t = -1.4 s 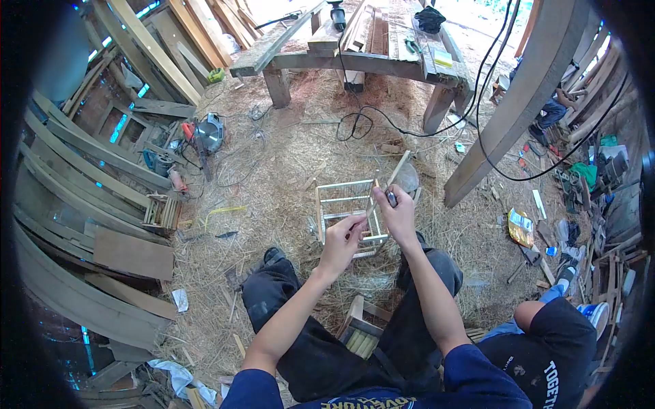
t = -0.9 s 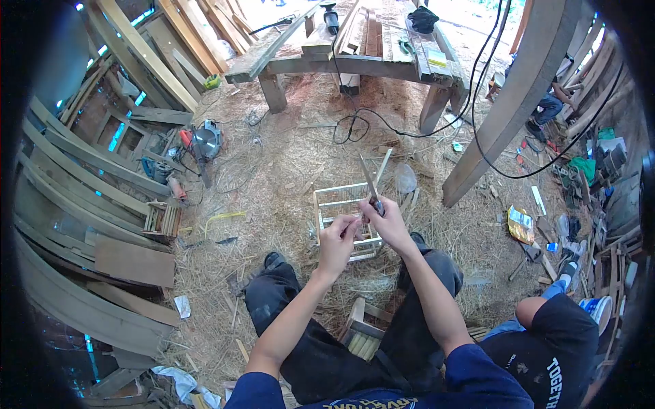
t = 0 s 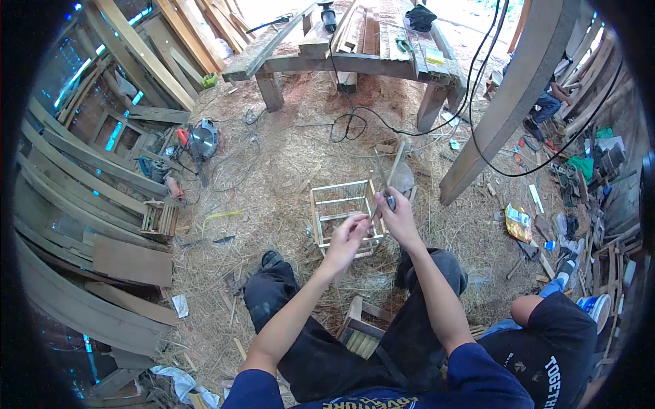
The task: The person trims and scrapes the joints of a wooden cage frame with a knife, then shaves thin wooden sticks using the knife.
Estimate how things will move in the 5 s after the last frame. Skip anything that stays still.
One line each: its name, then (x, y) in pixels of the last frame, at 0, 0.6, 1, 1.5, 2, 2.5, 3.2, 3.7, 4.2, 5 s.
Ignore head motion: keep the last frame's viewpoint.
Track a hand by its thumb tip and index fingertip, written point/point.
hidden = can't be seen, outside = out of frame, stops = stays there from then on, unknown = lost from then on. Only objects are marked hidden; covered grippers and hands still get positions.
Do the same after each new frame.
knife with steel blade: (385, 185) (369, 202) (377, 205) (353, 198) (364, 196) (351, 213) (380, 205) (359, 201) (360, 209) (381, 190)
long thin wooden stick: (380, 202) (357, 220) (344, 203) (331, 191) (336, 190) (363, 195) (368, 206) (341, 212) (365, 219) (352, 235)
left hand: (364, 222)/(368, 216) (351, 230)/(354, 219) (341, 214)/(340, 202) (344, 205)/(351, 207) (336, 205)/(339, 199) (353, 216)/(357, 201) (362, 234)/(365, 219) (340, 223)/(341, 209) (362, 232)/(363, 217) (354, 228)/(359, 219)
right hand: (376, 195)/(379, 201) (380, 211)/(384, 201) (376, 219)/(378, 220) (350, 219)/(348, 230) (369, 203)/(366, 211) (368, 220)/(368, 212) (396, 211)/(400, 203) (375, 210)/(381, 204) (378, 216)/(384, 207) (396, 202)/(403, 197)

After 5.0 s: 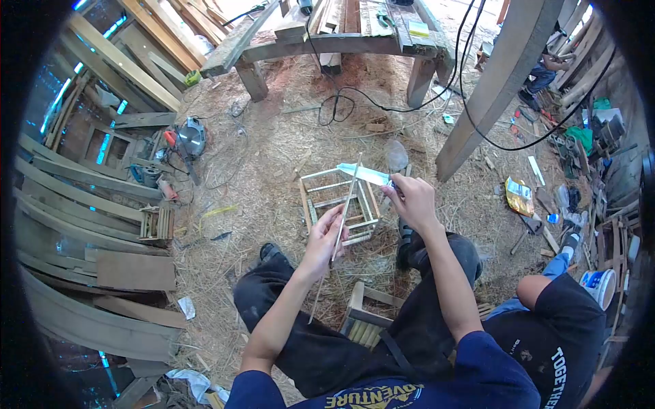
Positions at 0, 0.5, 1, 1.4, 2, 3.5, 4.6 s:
knife with steel blade: (367, 175) (363, 183) (366, 198) (370, 176) (395, 170) (408, 168) (452, 153)
long thin wooden stick: (341, 225) (338, 238) (346, 250) (358, 227) (389, 213) (395, 211) (352, 254)
left hand: (342, 219)/(347, 207) (346, 213)/(351, 205) (353, 231)/(362, 223) (365, 216)/(371, 207) (392, 218)/(397, 207) (397, 214)/(404, 214) (381, 214)/(390, 212)
right hand: (384, 187)/(392, 181) (377, 196)/(385, 195) (380, 208)/(392, 200) (379, 191)/(391, 186) (405, 188)/(412, 176) (417, 179)/(412, 191) (449, 164)/(442, 181)

